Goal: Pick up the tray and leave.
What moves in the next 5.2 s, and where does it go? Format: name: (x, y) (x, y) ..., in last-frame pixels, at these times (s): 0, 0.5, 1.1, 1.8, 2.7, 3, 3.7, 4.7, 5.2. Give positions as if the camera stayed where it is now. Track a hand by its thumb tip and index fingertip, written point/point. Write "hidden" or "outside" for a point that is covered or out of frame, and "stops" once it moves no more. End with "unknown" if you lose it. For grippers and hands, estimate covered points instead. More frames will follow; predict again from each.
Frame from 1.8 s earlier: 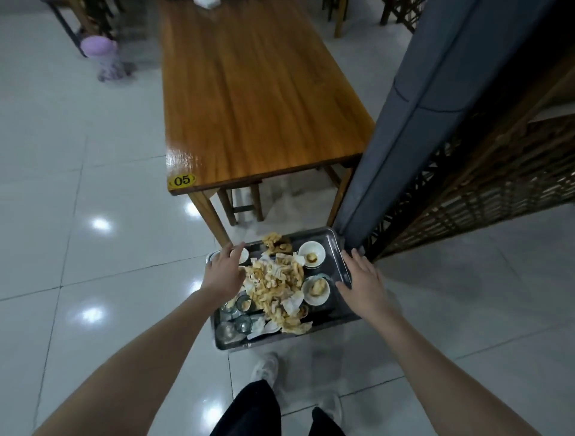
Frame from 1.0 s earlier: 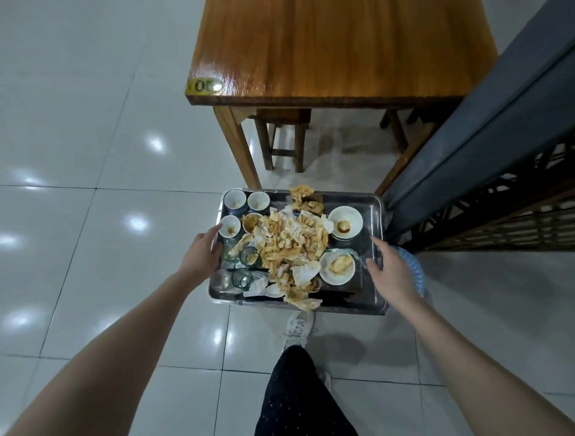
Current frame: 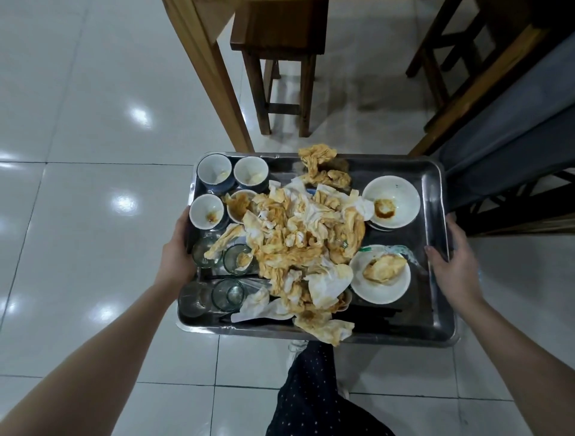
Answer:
metal tray loaded with dirty dishes and napkins: (316, 246) (319, 254) (453, 371) hidden hidden hidden hidden hidden hidden
left hand: (207, 253)/(195, 206) (191, 249)/(179, 207) (44, 285)/(22, 174) unknown
right hand: (428, 247)/(447, 216) (447, 248)/(466, 216) outside unknown

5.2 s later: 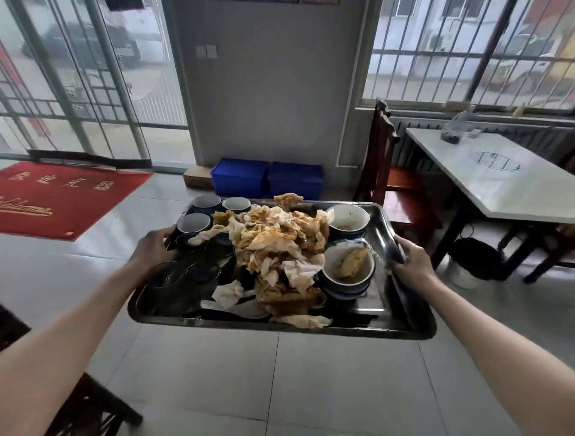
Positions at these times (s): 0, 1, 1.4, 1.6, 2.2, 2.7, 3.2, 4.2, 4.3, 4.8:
metal tray loaded with dirty dishes and napkins: (283, 259) (308, 153) (304, 136) (306, 128) (312, 118) (311, 126) (306, 150) (301, 173) stops
left hand: (186, 253)/(189, 235) (258, 150)/(259, 141) (264, 131)/(265, 123) (268, 124)/(269, 118) (282, 114)/(282, 109) (284, 120)/(284, 114) (283, 143)/(283, 138) (280, 168)/(280, 163) stops
right hand: (389, 264)/(392, 238) (358, 153)/(360, 142) (345, 137)/(349, 129) (344, 130)/(348, 122) (344, 119)/(346, 112) (339, 126)/(340, 121) (330, 149)/(332, 145) (324, 173)/(326, 169) stops

